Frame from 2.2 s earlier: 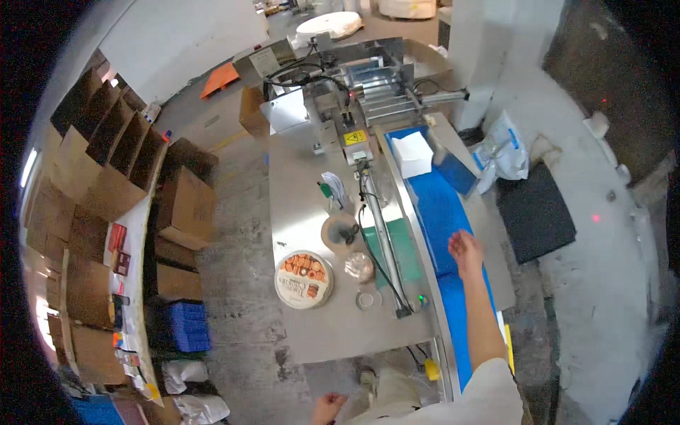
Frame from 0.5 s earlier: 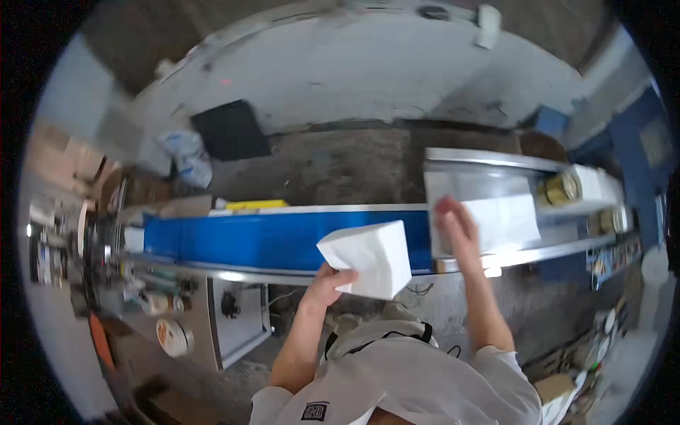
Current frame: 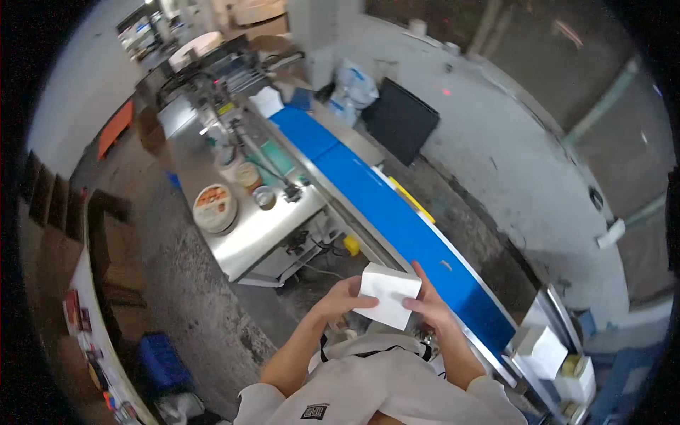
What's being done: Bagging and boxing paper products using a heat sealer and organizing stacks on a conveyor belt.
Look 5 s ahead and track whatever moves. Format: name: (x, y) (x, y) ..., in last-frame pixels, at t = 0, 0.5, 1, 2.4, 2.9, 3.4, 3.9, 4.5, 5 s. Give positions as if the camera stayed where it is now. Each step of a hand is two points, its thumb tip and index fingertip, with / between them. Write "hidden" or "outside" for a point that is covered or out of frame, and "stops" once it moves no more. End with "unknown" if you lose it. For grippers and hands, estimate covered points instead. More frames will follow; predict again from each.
white napkin stack: (388, 295) (325, 148) (285, 112) (285, 117) stops
white napkin stack: (538, 351) (538, 351) (538, 351) (538, 351) (528, 338) (496, 308) (378, 261) (308, 136) (306, 140)
white napkin stack: (552, 361) (552, 361) (552, 361) (552, 361) (544, 354) (539, 344) (539, 344) hidden hidden
left hand: (380, 303)/(381, 284) (285, 287)/(285, 286) (292, 315)/(290, 321) (458, 310)/(450, 315) (522, 336)/(512, 332) (485, 310)/(486, 295) (362, 265)/(359, 253) (318, 282)/(312, 284) (322, 282)/(317, 283)
right hand: (410, 299)/(416, 264) (340, 152)/(345, 148) (295, 113)/(301, 114) (531, 316)/(532, 310) (551, 358)/(546, 357) (534, 304)/(520, 297) (394, 260)/(397, 233) (318, 138)/(326, 140) (332, 147)/(338, 150)

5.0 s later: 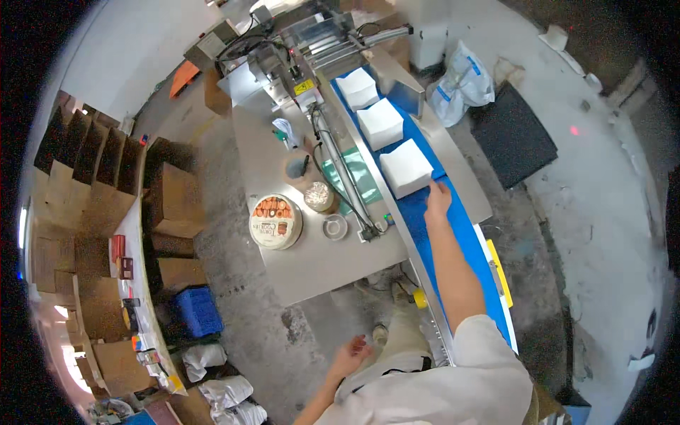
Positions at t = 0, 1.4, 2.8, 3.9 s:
white napkin stack: hidden outside (450, 240) (428, 210)
left hand: (373, 348)/(367, 340) outside (374, 360)/(370, 350) (386, 383)/(384, 378)
right hand: (431, 181)/(437, 182) outside (466, 247)/(469, 235) (467, 339)/(461, 334)

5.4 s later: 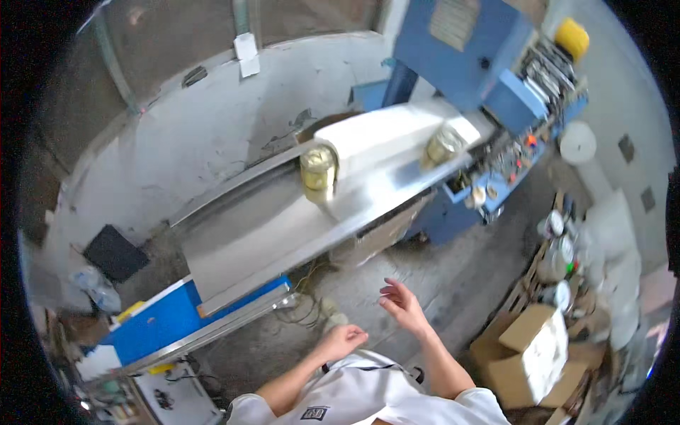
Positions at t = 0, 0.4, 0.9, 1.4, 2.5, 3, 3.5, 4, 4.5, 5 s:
tape-wrapped golden cylinder weight: (319, 170) (320, 174) (327, 207) (333, 209) (337, 207) (337, 207) (331, 212) (371, 193) (395, 172) (400, 169)
printed white napkin stack: (340, 149) (340, 149) (340, 149) (344, 139) (234, 232) (219, 247) (217, 231) stops
left hand: (369, 336)/(367, 337) (330, 260)/(333, 261) (305, 168)/(309, 177) (337, 138)/(322, 148) (219, 240)/(224, 235) (192, 241)/(193, 247) (296, 165)/(286, 170) (352, 132)/(336, 140) (365, 135)/(353, 136) (366, 137)/(355, 139)
right hand: (384, 302)/(387, 283) (324, 184)/(308, 161) (335, 214)/(317, 183) (361, 187)/(350, 184) (363, 155)/(355, 151) (362, 150)/(356, 147) (346, 211)/(329, 183) (391, 192)/(370, 165) (415, 164)/(399, 146) (403, 141)/(391, 131)

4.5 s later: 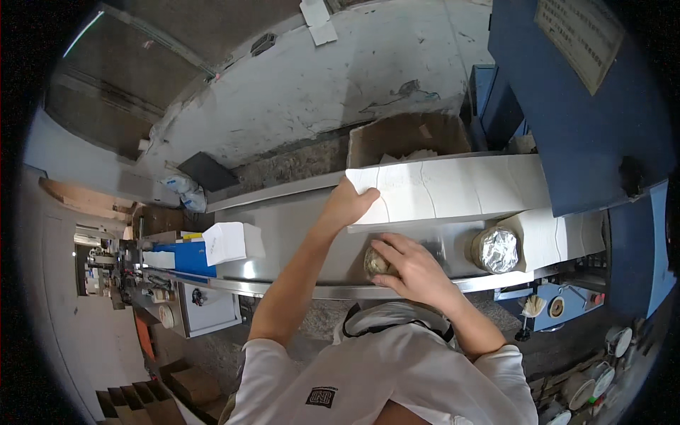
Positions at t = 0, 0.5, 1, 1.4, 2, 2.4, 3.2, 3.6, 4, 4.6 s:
printed white napkin stack: (367, 195) (366, 198) (302, 233) (282, 243) (266, 244) (240, 253) (233, 255) stops
printed white napkin stack: (405, 191) (405, 191) (405, 191) (405, 191) (405, 191) (405, 191) (410, 190) (390, 196) (329, 224) (258, 252)
left hand: (377, 191)/(371, 182) (375, 196)/(370, 188) (279, 234)/(286, 222) (265, 243)/(262, 230) (312, 261)/(310, 252) (284, 264)/(280, 255) (421, 190)/(387, 159) (388, 193)/(363, 161) (308, 229)/(307, 205) (276, 226)/(259, 217)
right hand: (383, 282)/(381, 245) (371, 252)/(371, 225) (383, 223)/(384, 202) (388, 218)/(392, 197) unknown

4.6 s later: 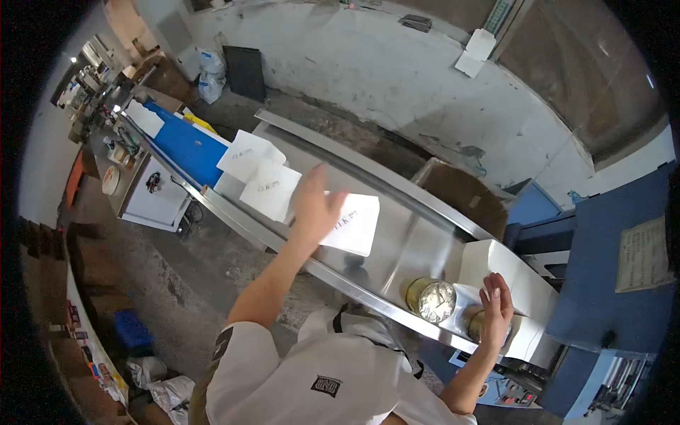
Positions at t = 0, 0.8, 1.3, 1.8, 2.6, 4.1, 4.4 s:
printed white napkin stack: (488, 266) (488, 266) (501, 269) (476, 261) (369, 235) (345, 224) (345, 224)
printed white napkin stack: (517, 284) (517, 284) (517, 284) (517, 284) (517, 284) (511, 281) (490, 269)
left hand: (354, 197)/(341, 174) (456, 245)/(439, 220) (507, 271)/(498, 230) (464, 241)/(461, 216) (352, 211)/(344, 202) (522, 279)/(516, 243) (488, 254)/(484, 224)
right hand: (502, 290)/(500, 276) (486, 305)/(490, 284) (505, 328)/(508, 306) (509, 307)/(511, 289) (514, 303)/(515, 287) (513, 330)/(515, 310) (526, 313)/(528, 298)

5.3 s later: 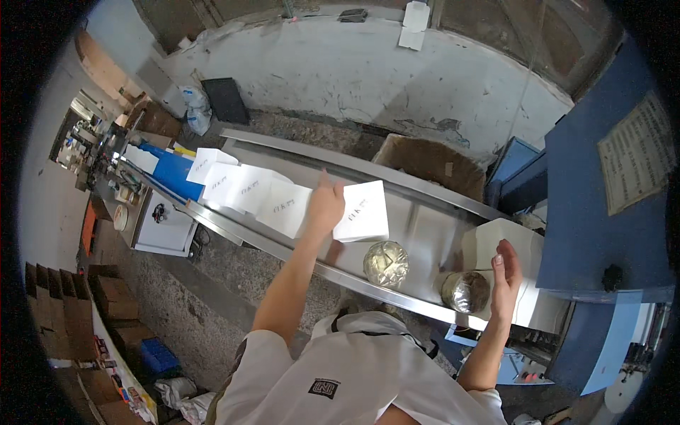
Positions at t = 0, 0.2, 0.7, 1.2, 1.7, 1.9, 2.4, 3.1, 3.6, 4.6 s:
tape-wrapped golden cylinder weight: (386, 263) (386, 263) (396, 272) (415, 273) (437, 243) (481, 241) (499, 244) stops
printed white napkin stack: (499, 242) (499, 242) (500, 243) (497, 248) (500, 197) (450, 183) (386, 322) (313, 361) (264, 350) (152, 226)
left hand: (349, 186)/(336, 180) (413, 195)/(401, 181) (521, 228)/(496, 207) (516, 236)/(503, 231) (478, 164)/(484, 166) (422, 152)/(435, 149) (373, 280)/(396, 277) (312, 331)/(323, 321) (238, 339)/(252, 314) (140, 255)/(145, 248)
right hand: (501, 257)/(506, 243) (440, 272)/(456, 248) (398, 283)/(410, 258) (412, 272)/(429, 244) (426, 261)/(447, 229) (472, 247)/(487, 225) (439, 314)/(421, 302) (343, 373)/(341, 355) (269, 356)/(282, 345) (144, 221)/(155, 213)

